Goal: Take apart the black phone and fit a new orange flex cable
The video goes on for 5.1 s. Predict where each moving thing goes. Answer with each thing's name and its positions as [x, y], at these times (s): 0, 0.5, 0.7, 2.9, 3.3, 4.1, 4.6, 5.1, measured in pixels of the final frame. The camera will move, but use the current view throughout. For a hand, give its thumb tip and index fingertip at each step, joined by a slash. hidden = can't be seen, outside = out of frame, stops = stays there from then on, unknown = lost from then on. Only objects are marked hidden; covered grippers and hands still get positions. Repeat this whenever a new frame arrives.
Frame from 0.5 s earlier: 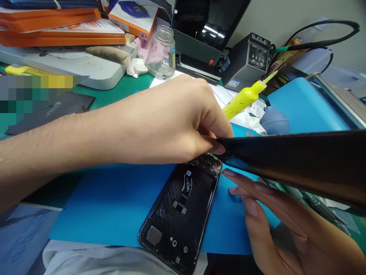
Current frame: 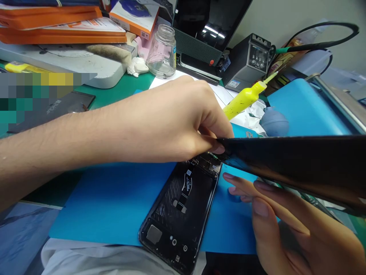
black phone back cover: [295, 167] [300, 174] [302, 183] [280, 157] [285, 163] [289, 161] [271, 157] [273, 160]
left hand: [208, 143]/[208, 158] [203, 139]/[224, 153] [202, 140]/[225, 158] [205, 138]/[211, 155] [208, 140]/[208, 157] [211, 137]/[216, 156] [204, 136]/[201, 151] [205, 138]/[204, 155]

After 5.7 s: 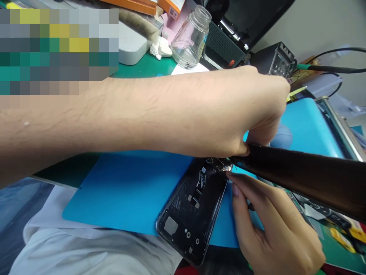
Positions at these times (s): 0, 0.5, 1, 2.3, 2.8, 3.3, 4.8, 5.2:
black phone back cover: [306, 176] [305, 175] [295, 170] [287, 164] [308, 190] [267, 157] [314, 147] [304, 145]
left hand: [230, 142]/[226, 155] [229, 139]/[227, 152] [231, 135]/[239, 148] [233, 131]/[245, 142] [227, 147]/[242, 168] [234, 142]/[230, 149] [172, 66]/[164, 72] [84, 103]/[106, 94]
right hand: [234, 186]/[228, 174] [232, 179]/[230, 171] [232, 178]/[231, 169] [238, 197]/[236, 183] [262, 193]/[257, 185] [263, 193]/[285, 169] [345, 182]/[293, 171] [338, 183]/[288, 174]

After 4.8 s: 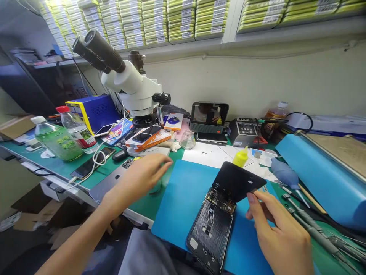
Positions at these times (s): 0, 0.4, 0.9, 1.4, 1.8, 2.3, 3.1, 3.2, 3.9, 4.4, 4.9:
black phone back cover: [237, 182] [235, 182] [234, 184] [232, 185] [231, 185] [229, 186] [232, 187] [233, 187] [242, 191] [245, 191] [246, 191]
orange flex cable with dark back: hidden [157, 186] [167, 190] [206, 213] [216, 223] [214, 228] [214, 221] [215, 222] [215, 220] [214, 224] [212, 214]
left hand: [173, 169]/[173, 167] [151, 185]/[156, 179] [163, 195]/[164, 193] [193, 234]/[201, 224] [210, 246]/[216, 237] [208, 258]/[213, 242] [200, 236]/[208, 236] [203, 236]/[211, 238] [209, 231]/[213, 236] [207, 243]/[209, 238] [200, 226]/[204, 228]
right hand: [247, 195]/[245, 198] [248, 197]/[245, 200] [246, 198]/[240, 198] [247, 201]/[243, 208] [246, 201]/[239, 202] [244, 203]/[238, 201] [244, 202]/[236, 199] [244, 202]/[236, 200] [243, 203]/[242, 211] [242, 201]/[242, 211] [242, 200]/[241, 208]

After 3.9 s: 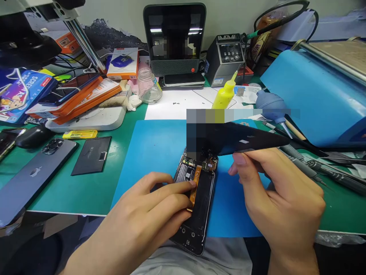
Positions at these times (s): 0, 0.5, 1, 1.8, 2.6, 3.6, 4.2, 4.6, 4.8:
black phone body: [196, 202] [196, 202] [196, 202] [196, 202] [196, 202] [196, 215] [194, 214] stops
black phone back cover: [233, 139] [238, 138] [241, 137] [240, 139] [216, 141] [210, 149] [208, 148] stops
orange flex cable with dark back: [195, 187] [194, 192] [191, 181] [194, 193] [143, 166] [144, 155] stops
left hand: [187, 206]/[194, 206] [187, 217]/[189, 210] [176, 200]/[180, 203] [184, 212]/[191, 212] [132, 186]/[138, 181] [206, 169]/[211, 167] [204, 171]/[211, 169] [205, 170]/[212, 168] [205, 171]/[210, 170]
right hand: [235, 154]/[231, 165] [234, 153]/[232, 166] [234, 152]/[232, 162] [234, 154]/[233, 168] [236, 157]/[225, 158] [237, 162]/[226, 156] stops

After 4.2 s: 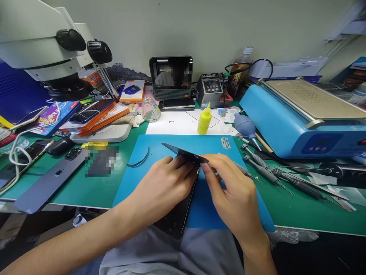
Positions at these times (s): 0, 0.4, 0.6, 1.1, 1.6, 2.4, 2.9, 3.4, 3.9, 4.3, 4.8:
black phone back cover: [185, 154] [184, 153] [184, 153] [184, 153] [184, 152] [184, 151] [182, 152] [182, 150] stops
left hand: [187, 174]/[192, 173] [188, 173]/[193, 172] [188, 174]/[192, 174] [188, 171]/[195, 171] [186, 172]/[193, 171] [188, 171]/[192, 173] [186, 172]/[190, 174] [185, 171]/[191, 173] [184, 172]/[184, 178] [183, 171]/[189, 175] [185, 171]/[189, 173]

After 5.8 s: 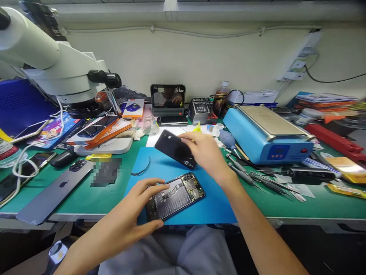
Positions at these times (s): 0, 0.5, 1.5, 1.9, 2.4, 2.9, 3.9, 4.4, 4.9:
black phone body: [175, 196] [177, 194] [166, 189] [161, 191] [160, 189] [159, 187] [162, 189] stops
black phone back cover: [177, 149] [173, 156] stops
gray precision screwdriver: [221, 170] [218, 168] [177, 169] [169, 175] [166, 183] [167, 179] [165, 182] [167, 190] hidden
left hand: [154, 216]/[169, 187] [156, 208]/[165, 182] [164, 209]/[156, 171] [164, 210]/[156, 172] [159, 201]/[154, 170] [147, 182]/[152, 180] [150, 186]/[151, 190] [149, 188]/[151, 191] [152, 191]/[154, 193]
right hand: [180, 138]/[182, 136] [211, 162]/[216, 162] [166, 167]/[172, 147] [154, 177]/[152, 159] [158, 184]/[146, 172] [163, 184]/[150, 162] [153, 185]/[148, 167] [167, 188]/[150, 173] unknown

